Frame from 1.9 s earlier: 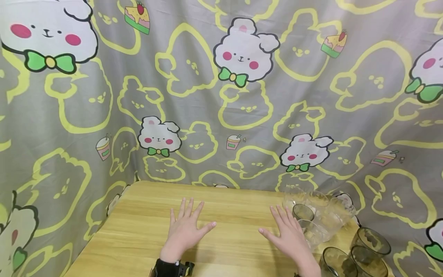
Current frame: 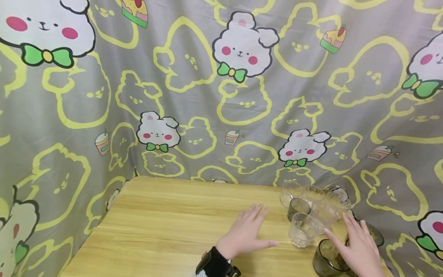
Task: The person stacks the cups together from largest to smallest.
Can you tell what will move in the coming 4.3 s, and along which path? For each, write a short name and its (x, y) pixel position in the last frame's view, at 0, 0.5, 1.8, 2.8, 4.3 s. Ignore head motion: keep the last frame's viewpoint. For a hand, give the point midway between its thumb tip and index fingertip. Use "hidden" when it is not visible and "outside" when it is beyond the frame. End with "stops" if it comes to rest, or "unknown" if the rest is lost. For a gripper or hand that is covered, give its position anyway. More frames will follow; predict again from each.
clear glass cup: (302, 230) (302, 230) (306, 230) (296, 231) (253, 238)
left hand: (275, 226) (298, 228) (307, 227) (298, 228) (255, 232)
right hand: (339, 222) (352, 233) (349, 241) (333, 238) (320, 243)

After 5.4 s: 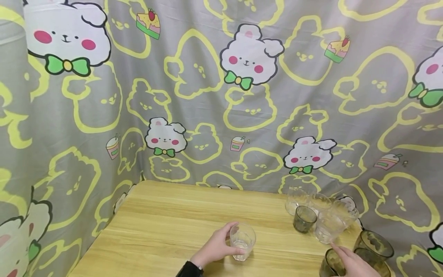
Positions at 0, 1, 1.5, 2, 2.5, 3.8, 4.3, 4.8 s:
clear glass cup: (242, 242) (242, 242) (242, 242) (242, 242) (241, 243) (240, 250) stops
smoky gray glass cup: (333, 265) (322, 253) (309, 237) (285, 224) (263, 221) (242, 231) stops
right hand: (334, 261) (320, 247) (307, 234) (283, 221) (261, 218) (236, 229) (235, 227) (239, 225)

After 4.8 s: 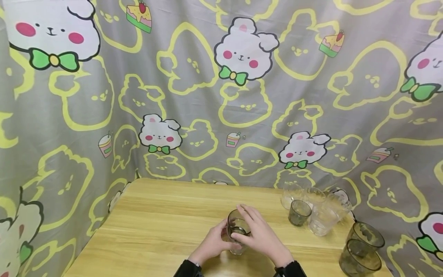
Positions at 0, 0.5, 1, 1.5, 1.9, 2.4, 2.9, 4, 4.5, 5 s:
smoky gray glass cup: (360, 259) (360, 259) (360, 259) (360, 259) (358, 258) (359, 258) (359, 258) (341, 253) (324, 242) (303, 229)
right hand: (235, 221) (265, 218) (307, 222) (346, 231) (363, 239) (365, 254) (364, 257) (349, 247) (327, 234) (306, 222)

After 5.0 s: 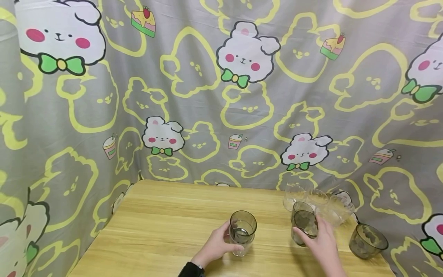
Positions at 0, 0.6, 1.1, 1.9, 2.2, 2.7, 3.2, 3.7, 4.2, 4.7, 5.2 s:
smoky gray glass cup: (305, 229) (289, 216) (279, 203) (257, 202) (250, 207) (244, 216) stops
right hand: (308, 223) (291, 211) (280, 198) (257, 197) (249, 202) (242, 212) (241, 216) (243, 216) (261, 218) (291, 221) (324, 222)

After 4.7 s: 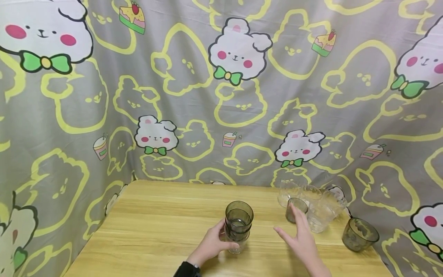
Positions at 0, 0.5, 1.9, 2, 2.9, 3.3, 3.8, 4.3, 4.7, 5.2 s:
smoky gray glass cup: (359, 235) (359, 235) (359, 235) (359, 235) (360, 234) (359, 233) (361, 226) (348, 215) (335, 205) (312, 195)
right hand: (285, 217) (318, 218) (368, 221) (369, 222) (366, 227) (368, 226) (369, 218) (356, 205) (340, 196) (314, 186)

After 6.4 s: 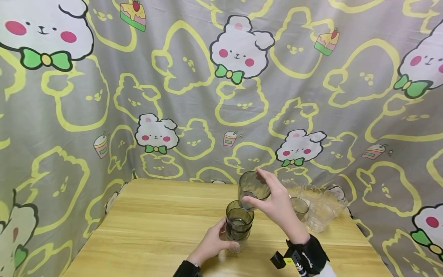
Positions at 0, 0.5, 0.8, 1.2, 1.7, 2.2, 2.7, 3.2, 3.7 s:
smoky gray glass cup: (239, 217) (239, 221) (239, 225) stops
smoky gray glass cup: (254, 190) (246, 200) (242, 205) (241, 210) stops
right hand: (251, 185) (242, 194) (239, 199) (237, 204) (237, 205) (245, 201) (270, 197) (300, 197) (319, 201)

